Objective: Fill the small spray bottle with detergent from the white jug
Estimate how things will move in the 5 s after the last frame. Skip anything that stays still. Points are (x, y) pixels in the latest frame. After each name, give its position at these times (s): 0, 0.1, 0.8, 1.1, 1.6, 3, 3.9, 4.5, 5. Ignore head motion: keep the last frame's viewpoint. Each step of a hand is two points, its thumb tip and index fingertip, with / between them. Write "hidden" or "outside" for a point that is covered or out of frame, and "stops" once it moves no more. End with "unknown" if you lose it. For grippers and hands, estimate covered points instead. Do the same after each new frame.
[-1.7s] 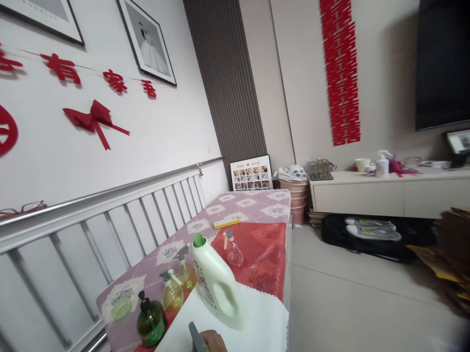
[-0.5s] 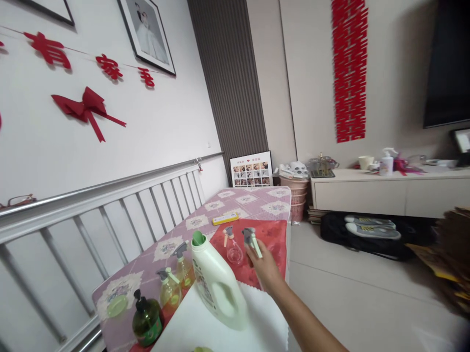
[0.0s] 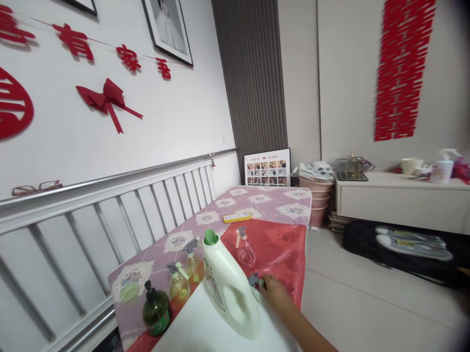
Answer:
white detergent jug: (229, 287) (229, 287) (228, 285) (230, 282) (256, 305) (265, 324) (260, 325) (266, 320) (267, 319)
right hand: (259, 284)/(259, 283) (260, 283)/(258, 279) (234, 287)/(237, 280) (235, 273)/(238, 270) (247, 283)/(262, 290) (227, 307)/(244, 300) (211, 305)/(238, 294) (218, 301)/(240, 286) (219, 297)/(239, 284)

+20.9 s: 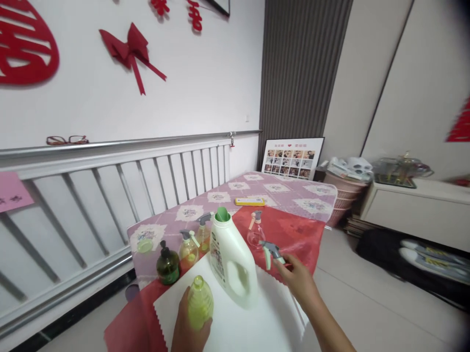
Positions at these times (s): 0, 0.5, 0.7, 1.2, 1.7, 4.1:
small yellow-green spray bottle: (200, 303) (213, 306) (214, 307) (214, 305) (214, 309) (218, 328)
gray trigger spray head: (271, 252) (241, 244) (228, 245) (213, 269) (214, 287) (207, 314)
left hand: (205, 313)/(188, 287) (213, 331)/(199, 289) (214, 334)/(201, 289) (213, 332)/(201, 288) (213, 334)/(203, 290) (224, 325)/(215, 307)
right hand: (273, 258)/(273, 258) (226, 249)/(234, 244) (214, 251)/(220, 238) (199, 275)/(203, 265) (200, 294)/(202, 281) (215, 325)/(214, 312)

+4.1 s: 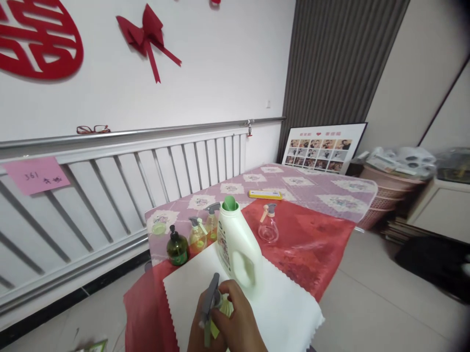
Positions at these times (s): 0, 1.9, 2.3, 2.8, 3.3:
small yellow-green spray bottle: (220, 315) (215, 320) (217, 319) (218, 319) (223, 327)
gray trigger spray head: (210, 300) (226, 291) (225, 292) (223, 302) (214, 308)
left hand: (227, 313)/(220, 295) (227, 318)/(215, 288) (229, 317)/(218, 287) (232, 324)/(224, 287) (215, 308)/(217, 296)
right hand: (217, 312)/(217, 299) (217, 298)/(213, 282) (217, 297)/(211, 283) (223, 309)/(213, 290) (217, 316)/(218, 301)

